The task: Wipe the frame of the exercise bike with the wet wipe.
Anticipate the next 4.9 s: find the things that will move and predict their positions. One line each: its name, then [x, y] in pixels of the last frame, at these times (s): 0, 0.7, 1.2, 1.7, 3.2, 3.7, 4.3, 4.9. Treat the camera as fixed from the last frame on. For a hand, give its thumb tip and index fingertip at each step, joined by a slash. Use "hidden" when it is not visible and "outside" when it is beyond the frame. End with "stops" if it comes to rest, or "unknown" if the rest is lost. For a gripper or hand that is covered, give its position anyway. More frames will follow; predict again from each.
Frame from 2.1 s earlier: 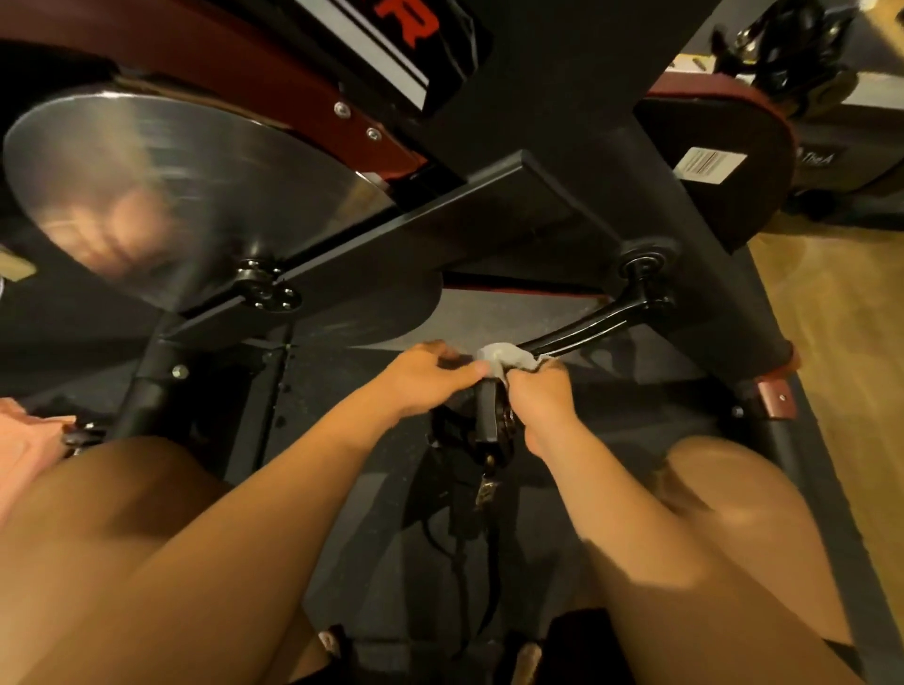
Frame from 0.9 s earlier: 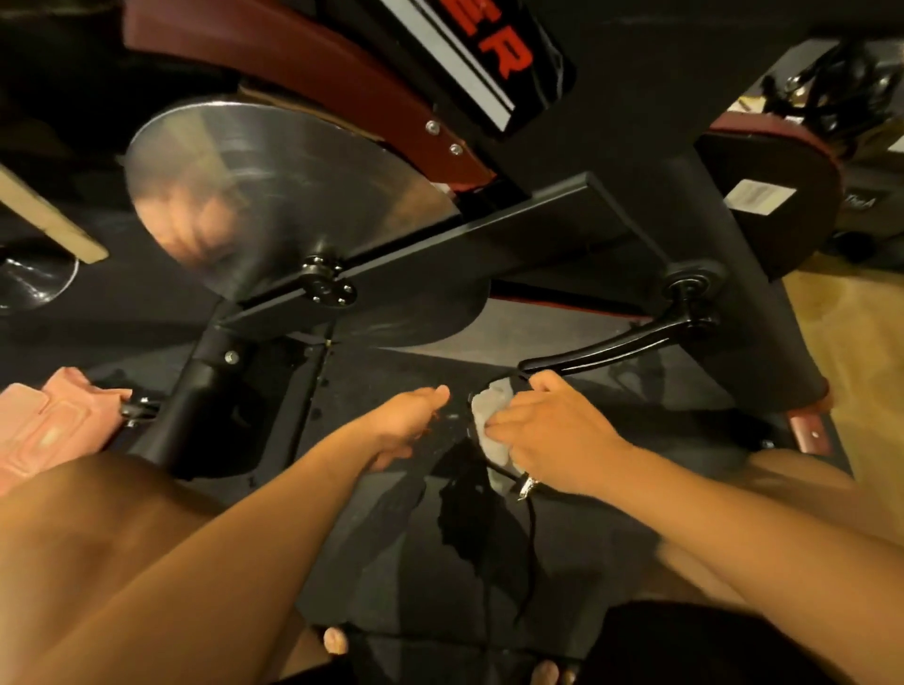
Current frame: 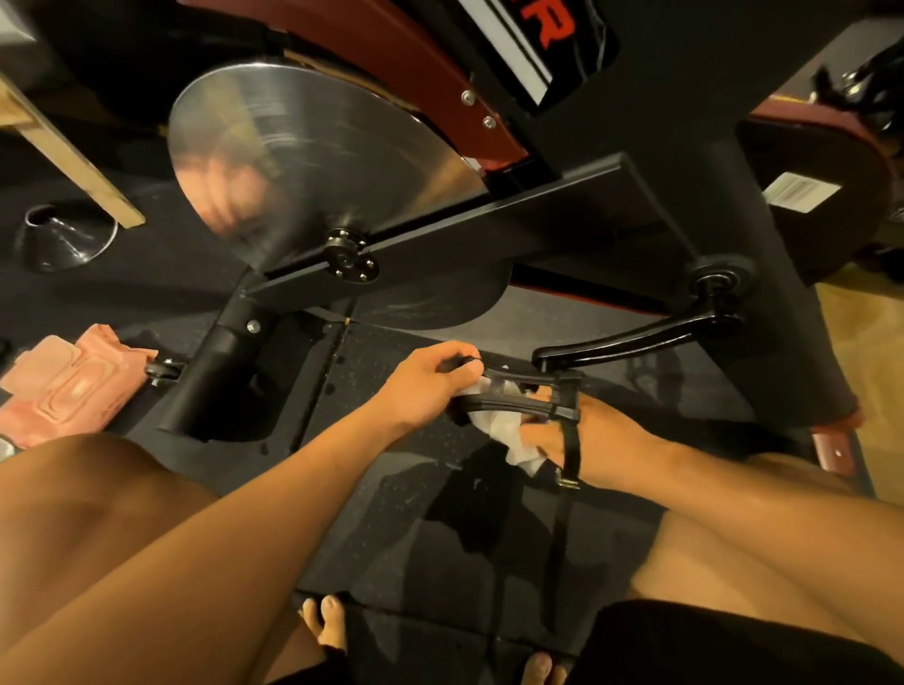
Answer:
white wet wipe: [506, 424] [482, 381] [497, 376] [538, 348] [578, 261] [493, 191] [425, 234] [522, 263]
black bike pedal with toe cage and strap: [520, 403] [514, 396] [514, 392] [509, 389] [550, 401] [548, 408] [552, 419] [552, 419]
left hand: [479, 365]/[487, 369] [484, 347]/[513, 359] [446, 323]/[498, 349] [455, 317]/[502, 344] [495, 331]/[524, 350] [481, 325]/[496, 347] [394, 269]/[406, 265] [436, 280]/[438, 283]
right hand: [534, 453]/[539, 463] [487, 398]/[479, 395] [500, 442]/[497, 380] [499, 416]/[488, 362] [617, 273]/[589, 263] [507, 237]/[480, 207] [477, 268]/[442, 224] [584, 294]/[551, 266]

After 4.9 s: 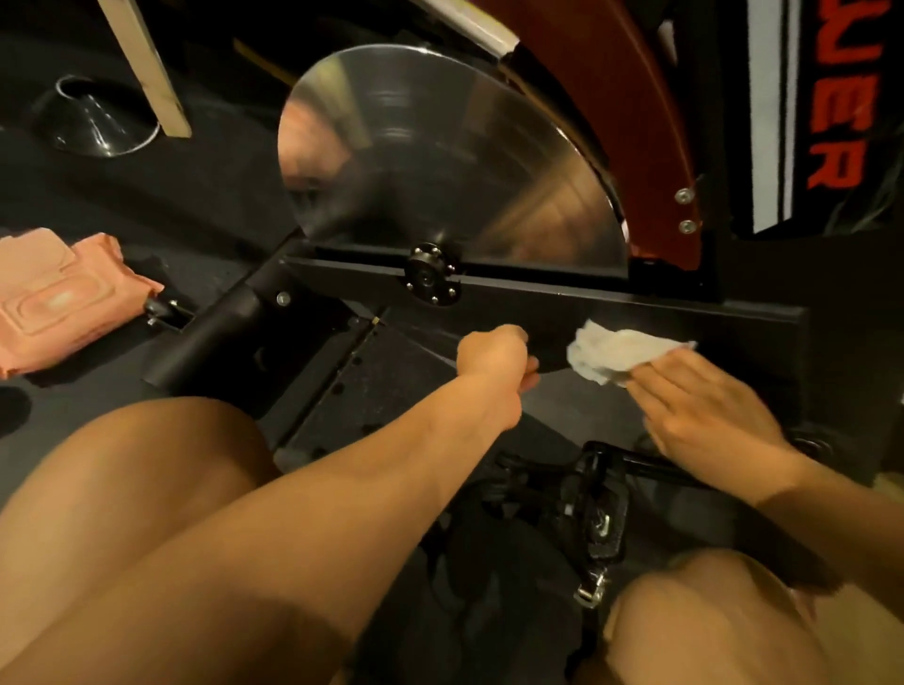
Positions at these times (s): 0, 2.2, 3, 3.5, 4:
white wet wipe: [616, 352] [467, 351] [441, 343] [492, 353] [513, 346]
left hand: [524, 339]/[521, 339] [482, 364]/[472, 367] [377, 385]/[383, 377] [363, 377]/[377, 365] [378, 358]/[395, 346]
right hand: [672, 410]/[648, 368] [540, 397]/[519, 379] [442, 345]/[457, 351] [487, 365]/[489, 363] [520, 340]/[525, 370]

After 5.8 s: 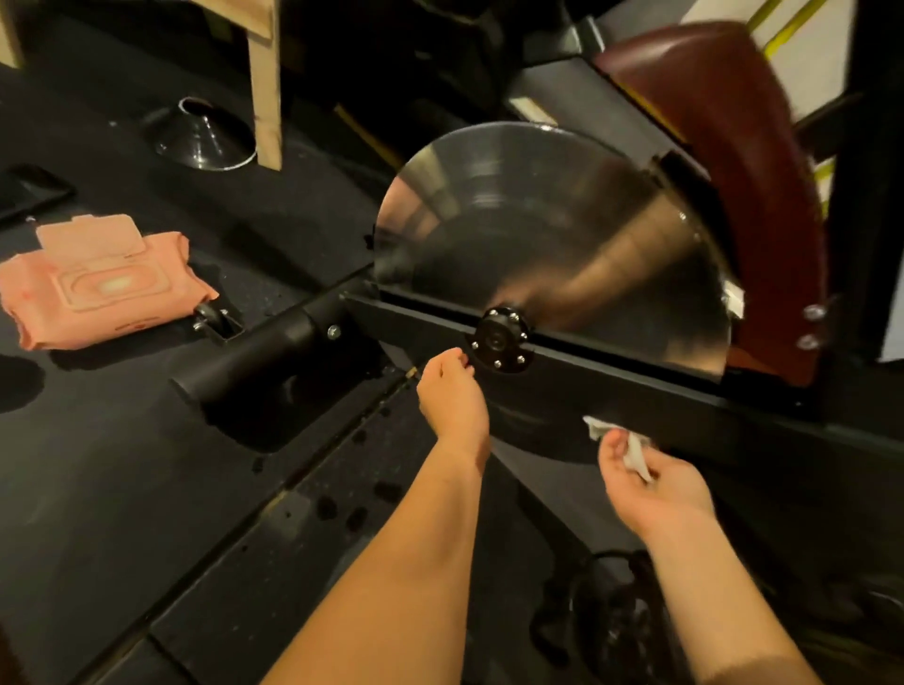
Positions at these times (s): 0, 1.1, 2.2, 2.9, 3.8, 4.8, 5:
white wet wipe: [621, 442] [584, 200] [466, 286] hidden [441, 324] [364, 321] [418, 350]
left hand: [462, 360]/[469, 350] [491, 335]/[476, 310] [513, 370]/[461, 299] [453, 387]/[391, 327] [436, 394]/[383, 366] [391, 404]/[374, 399] [411, 383]/[393, 378]
right hand: [652, 420]/[635, 424] [629, 219]/[621, 191] [514, 323]/[487, 284] [398, 226]/[365, 203] [471, 340]/[473, 332] [386, 337]/[363, 310] [447, 373]/[421, 346]

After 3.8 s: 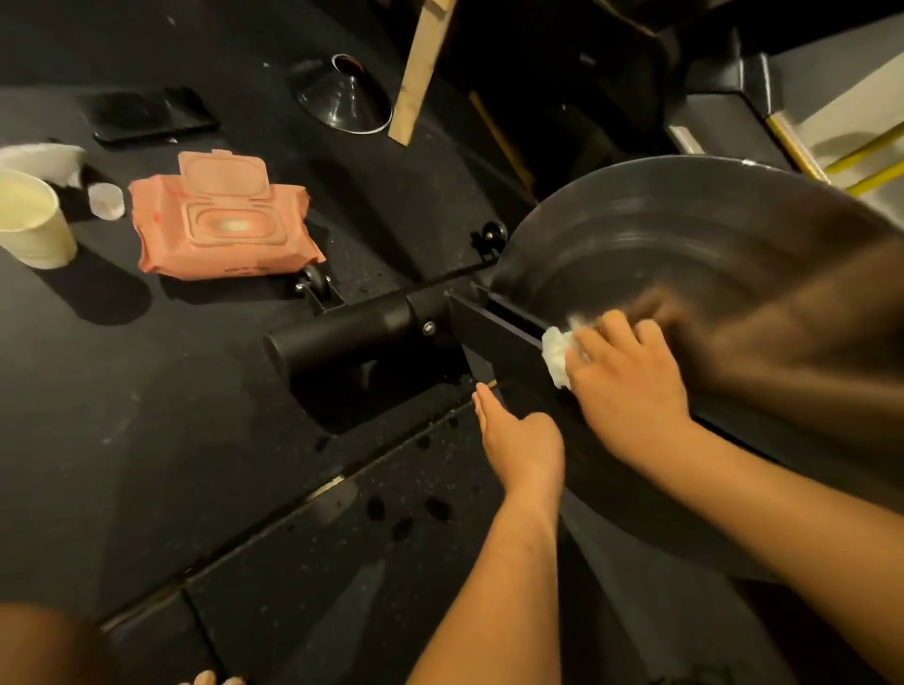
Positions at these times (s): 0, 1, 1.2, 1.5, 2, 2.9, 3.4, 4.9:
white wet wipe: [559, 354] [467, 324] [518, 371] [708, 483] [756, 521] outside outside [414, 281]
left hand: [535, 430]/[479, 379] [482, 426]/[459, 411] [512, 410]/[487, 396] [589, 386]/[539, 372] [725, 468]/[647, 429] outside [885, 652]/outside [312, 360]/[333, 307]
right hand: [592, 382]/[593, 373] [486, 347]/[468, 311] [544, 406]/[522, 368] [758, 585]/[722, 474] [771, 584]/[755, 500] outside outside [423, 294]/[413, 296]

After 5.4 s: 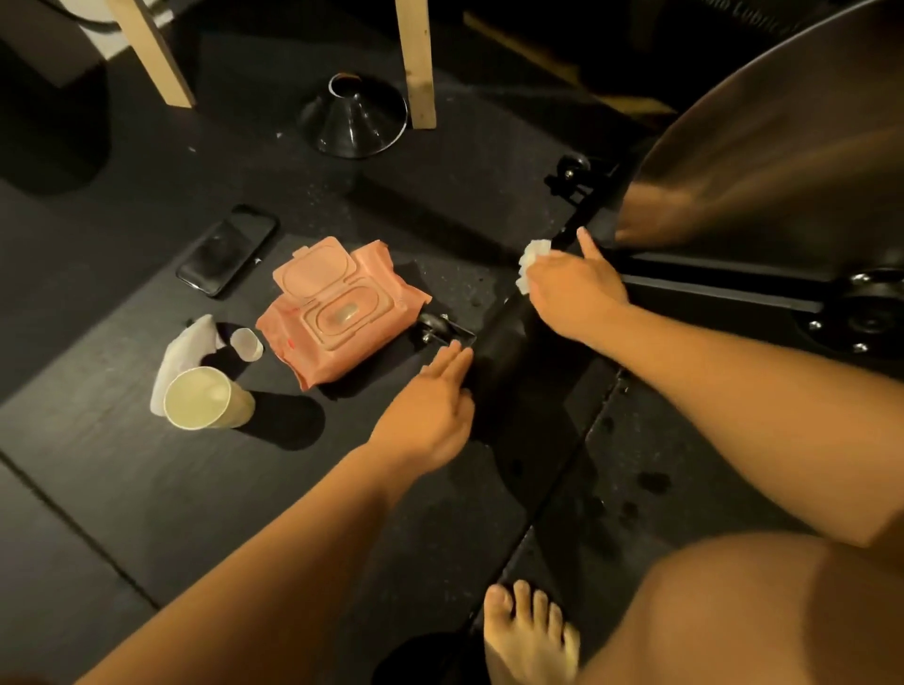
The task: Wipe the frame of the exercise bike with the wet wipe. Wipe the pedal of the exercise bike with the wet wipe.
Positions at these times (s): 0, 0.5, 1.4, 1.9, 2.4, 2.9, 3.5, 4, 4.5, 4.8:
white wet wipe: [533, 264] [528, 284] [567, 321] [524, 276] [535, 266] [542, 301] [311, 607] hidden hidden hidden
left hand: [465, 387]/[471, 337] [469, 370]/[452, 304] [488, 394]/[493, 345] [486, 393]/[490, 345] [455, 394]/[461, 355] [440, 388]/[442, 349] [228, 482]/[287, 500] unknown
right hand: [546, 280]/[538, 262] [542, 313]/[538, 301] [554, 331]/[555, 330] [542, 287]/[534, 264] [555, 297]/[563, 256] [570, 314]/[562, 250] [293, 548]/[274, 516] unknown

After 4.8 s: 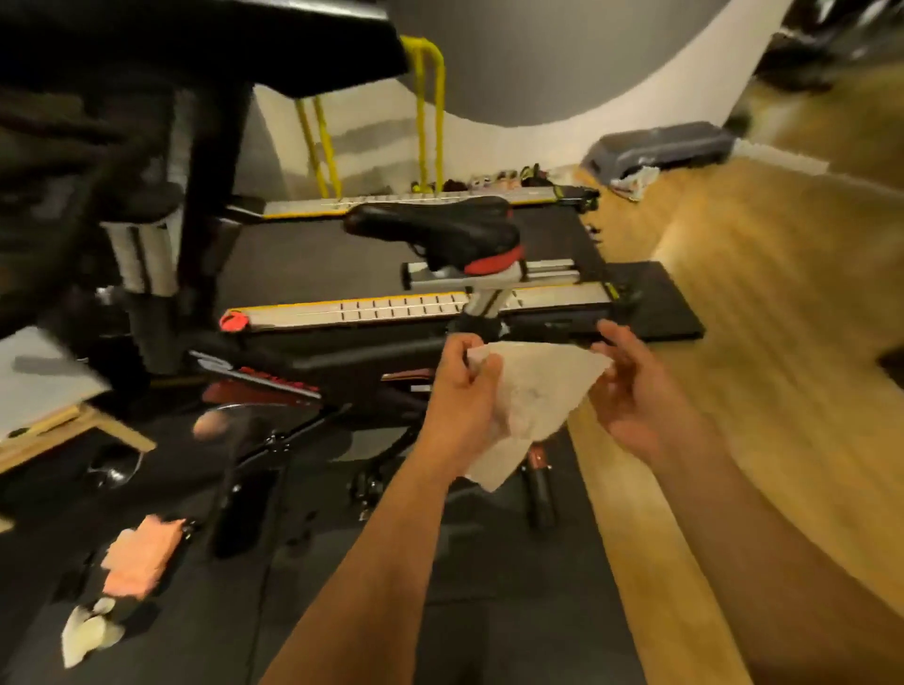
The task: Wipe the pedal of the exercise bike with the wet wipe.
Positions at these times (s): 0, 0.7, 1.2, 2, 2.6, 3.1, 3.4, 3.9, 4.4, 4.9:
white wet wipe: [530, 398] [780, 259] [676, 162] [534, 153] [460, 145] [406, 161] [343, 202] [239, 280] [204, 333] [203, 353]
left hand: [496, 356]/[493, 353] [738, 226]/[769, 217] [687, 158]/[664, 121] [523, 150]/[515, 137] [454, 143]/[459, 137] [388, 152]/[394, 148] [330, 221]/[310, 231] [305, 290]/[274, 300] [301, 347]/[283, 371] [314, 353]/[279, 339]
right hand: [595, 339]/[582, 342] [814, 251]/[801, 241] [680, 160]/[665, 172] [531, 144]/[519, 142] [451, 139]/[447, 143] [396, 163]/[393, 185] [341, 174]/[327, 224] [228, 272]/[220, 286] [180, 324]/[180, 335] [218, 343]/[187, 352]

